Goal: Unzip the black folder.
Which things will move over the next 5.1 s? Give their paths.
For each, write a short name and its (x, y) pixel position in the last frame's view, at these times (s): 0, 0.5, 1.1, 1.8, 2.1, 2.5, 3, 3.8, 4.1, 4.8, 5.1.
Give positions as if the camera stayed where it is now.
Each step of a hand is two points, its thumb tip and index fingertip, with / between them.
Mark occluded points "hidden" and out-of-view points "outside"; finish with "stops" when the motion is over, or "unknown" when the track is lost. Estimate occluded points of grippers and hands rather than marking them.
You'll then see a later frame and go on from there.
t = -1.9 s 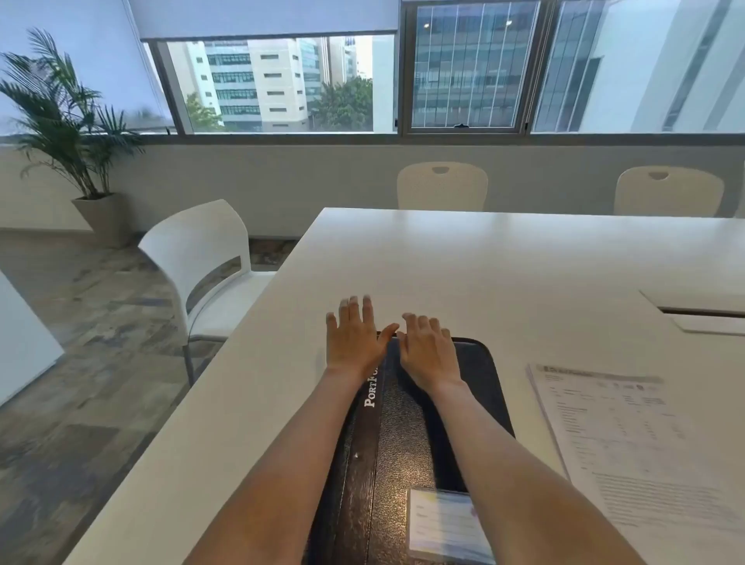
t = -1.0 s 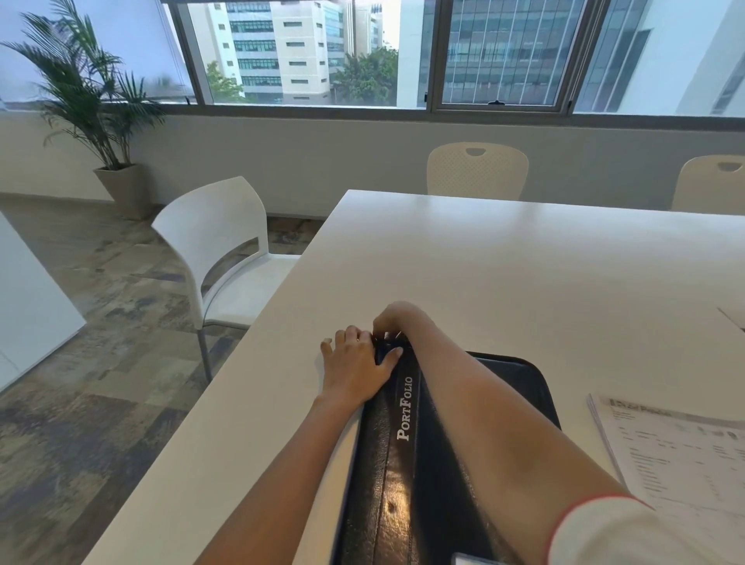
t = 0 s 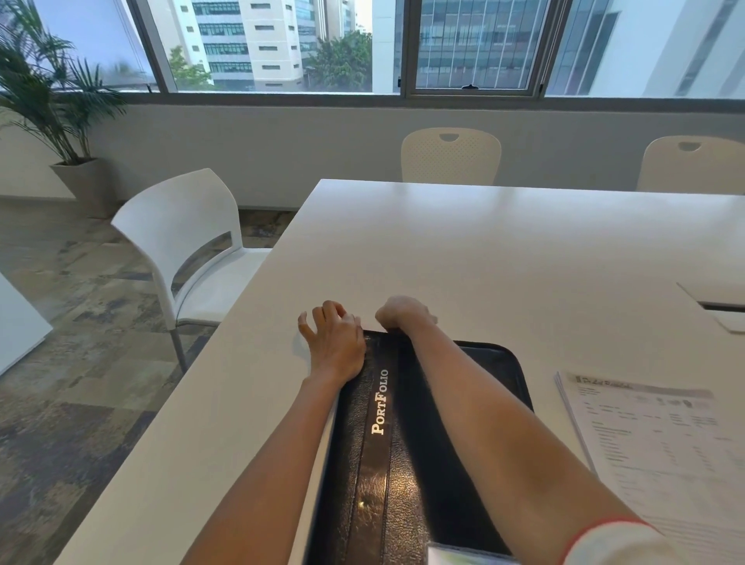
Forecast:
black zip portfolio folder: (425, 460) (429, 461) (429, 464) (430, 493) (430, 501) (429, 507) (434, 505) (452, 545) (448, 541) (438, 540) (449, 550)
left hand: (350, 318)/(348, 330) (335, 319)/(334, 331) (458, 334)/(444, 335) (459, 333)/(441, 333) (460, 336)/(443, 330) (555, 485)/(549, 466) (560, 489)/(544, 467) outside outside outside outside
right hand: (394, 322)/(395, 325) (508, 339)/(507, 347) (508, 361)/(502, 356) (539, 440)/(538, 438) (566, 528)/(563, 521) (576, 533)/(568, 528) outside outside outside outside outside

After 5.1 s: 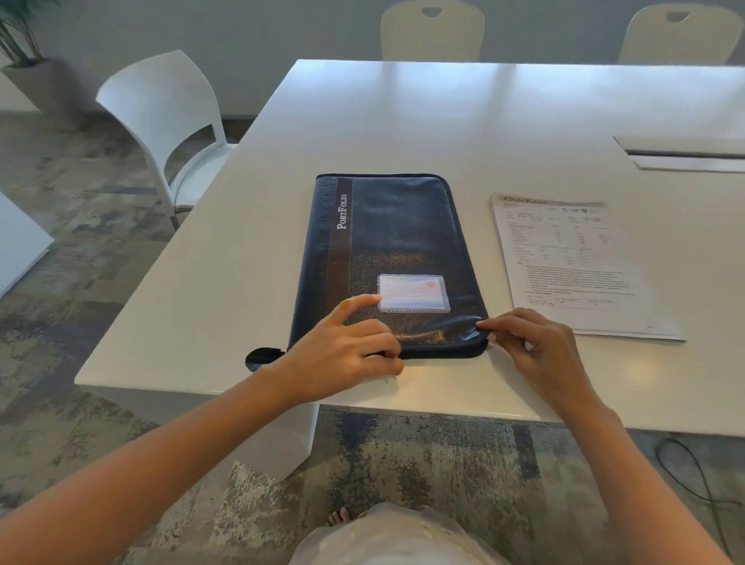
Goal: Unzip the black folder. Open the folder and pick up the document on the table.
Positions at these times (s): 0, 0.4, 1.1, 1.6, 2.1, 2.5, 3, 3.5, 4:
black zip portfolio folder: (387, 260) (388, 261) (393, 259) (381, 239) (329, 254) (303, 261) (302, 268) (298, 268) (293, 261)
left hand: (384, 360)/(398, 363) (282, 365)/(308, 357) (308, 355)/(316, 329) (417, 284)/(393, 196) (216, 204)/(144, 130) (87, 260)/(21, 241) (111, 321)/(70, 335) (201, 275)/(143, 242) (455, 264)/(430, 223)
right hand: (495, 338)/(482, 323) (495, 340)/(482, 324) (498, 335)/(485, 315) (446, 244)/(440, 214) (326, 256)/(316, 219) (361, 301)/(364, 276) (361, 304)/(362, 284) (385, 299)/(396, 274) (486, 274)/(504, 260)

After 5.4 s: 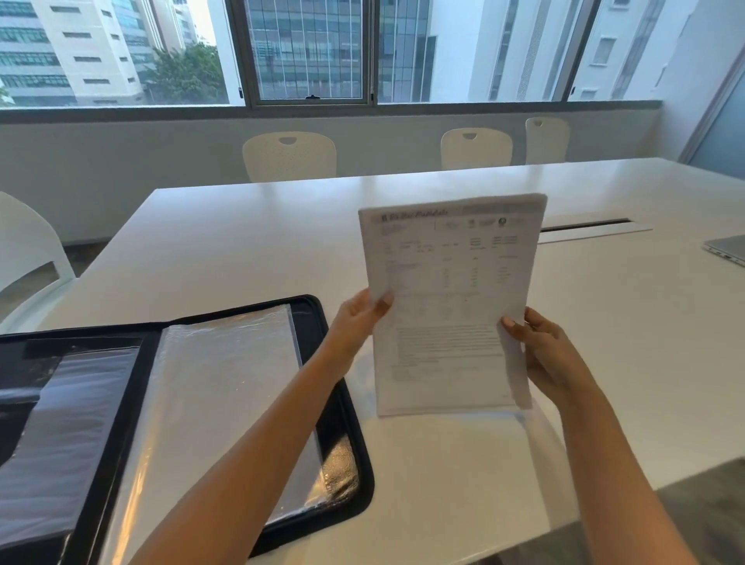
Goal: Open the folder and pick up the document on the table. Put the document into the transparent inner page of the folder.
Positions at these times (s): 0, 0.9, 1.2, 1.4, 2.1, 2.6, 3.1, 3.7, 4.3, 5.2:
black zip portfolio folder: (140, 431) (140, 431) (140, 431) (140, 431) (132, 440) (134, 442) (156, 420) (177, 420) (181, 417) (185, 419)
printed paper document: (451, 309) (443, 276) (412, 270) (409, 275) (429, 290) (426, 307) (412, 302) (417, 317) stops
left hand: (393, 296)/(395, 291) (378, 283)/(390, 268) (367, 297)/(371, 285) (371, 307)/(373, 296) (347, 330)/(288, 318) (345, 350)/(317, 326) (358, 426)/(347, 378) (338, 409)/(315, 398) (295, 383)/(297, 404) (300, 378)/(296, 394)
right hand: (502, 323)/(494, 306) (498, 317)/(488, 295) (482, 327)/(480, 308) (446, 325)/(450, 304) (461, 332)/(467, 314) (457, 344)/(462, 327) (442, 341)/(449, 323) (446, 352)/(453, 334) (450, 350)/(456, 334) (462, 327)/(460, 317)

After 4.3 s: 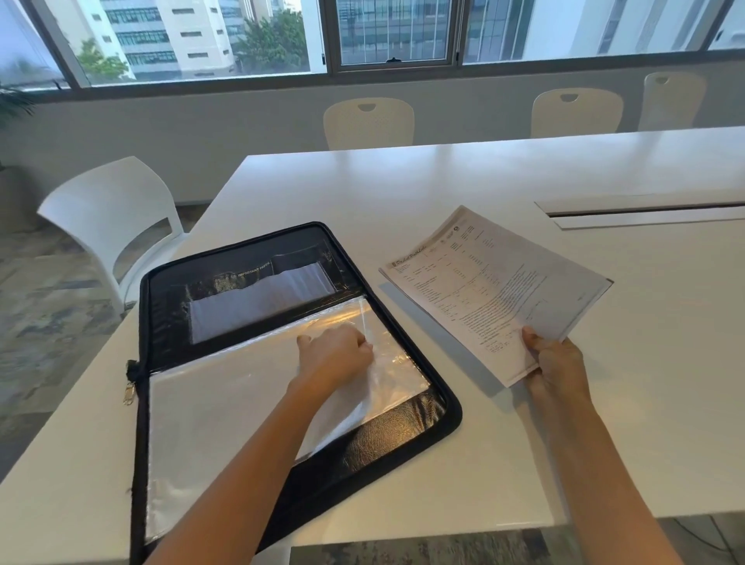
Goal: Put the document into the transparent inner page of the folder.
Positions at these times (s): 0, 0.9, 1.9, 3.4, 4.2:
printed paper document: (495, 291) (490, 290) (484, 311) (445, 305) (364, 355)
left hand: (366, 339)/(366, 358) (371, 335)/(366, 349) (351, 301)/(346, 310) (406, 383)/(406, 369) (418, 398)/(407, 368)
right hand: (524, 327)/(532, 312) (540, 306)/(539, 295) (543, 314)/(529, 312) (494, 293)/(482, 292) (419, 327)/(417, 322)

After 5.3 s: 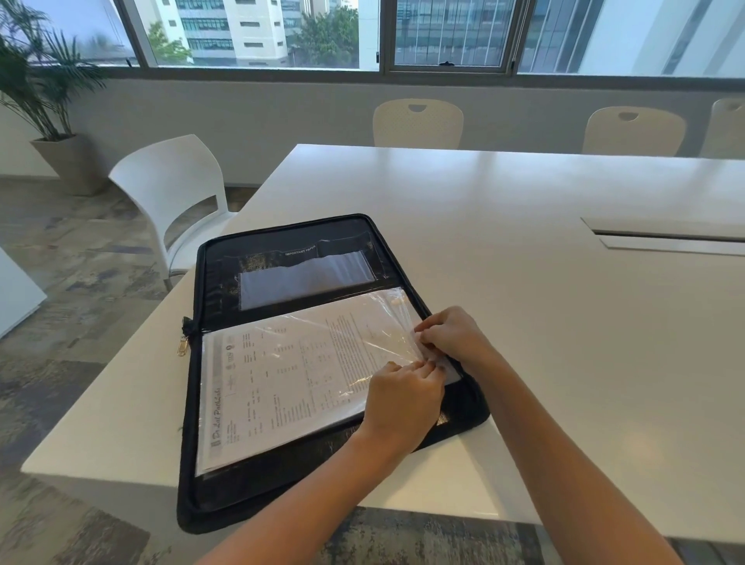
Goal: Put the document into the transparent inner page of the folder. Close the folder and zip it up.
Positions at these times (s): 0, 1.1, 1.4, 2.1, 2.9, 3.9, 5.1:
black zip portfolio folder: (309, 332) (311, 333) (307, 332) (301, 326) (313, 322) (336, 326) (418, 311)
printed paper document: (320, 370) (314, 374) (313, 374) (336, 348) (362, 340) (409, 325) (409, 325)
left hand: (444, 382)/(441, 377) (428, 380)/(419, 383) (414, 398)/(415, 381) (448, 373)/(436, 332) (422, 342)/(414, 307) (236, 283)/(202, 282) (418, 324)/(416, 280)
right hand: (423, 336)/(411, 336) (454, 380)/(458, 382) (466, 385)/(483, 380) (473, 328)/(483, 320) (478, 318)/(470, 295) (342, 302)/(347, 281) (498, 242)/(475, 266)

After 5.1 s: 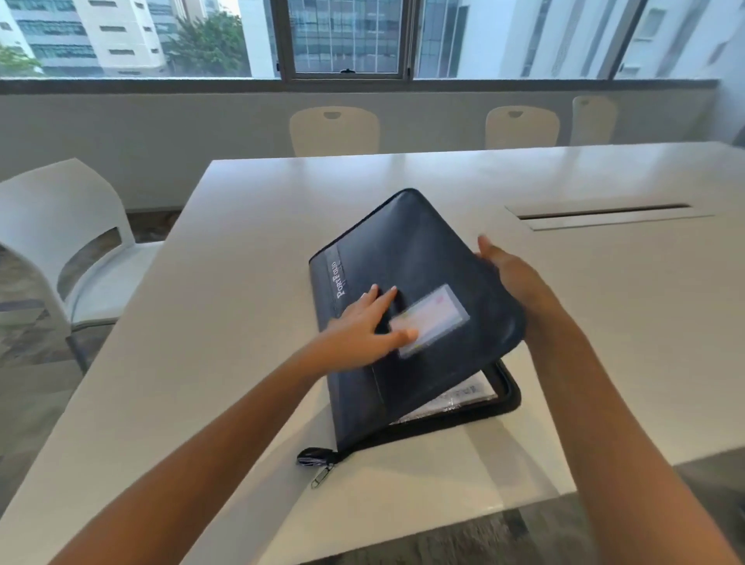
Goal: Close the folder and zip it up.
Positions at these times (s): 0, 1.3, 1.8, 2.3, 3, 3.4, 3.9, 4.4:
black zip portfolio folder: (407, 320) (403, 340) (400, 343) stops
left hand: (411, 334)/(395, 290) (328, 463)/(321, 446) (307, 460)/(312, 462) (290, 460)/(289, 459) (459, 363)/(457, 351) (495, 336)/(483, 336) (500, 321)/(482, 330) (499, 329)/(482, 333)
right hand: (474, 242)/(455, 268) (356, 444)/(362, 442) (307, 486)/(326, 492) (426, 447)/(432, 464) (519, 415)/(517, 418) (518, 409)/(520, 416) (486, 328)/(487, 332) (445, 268)/(445, 273)

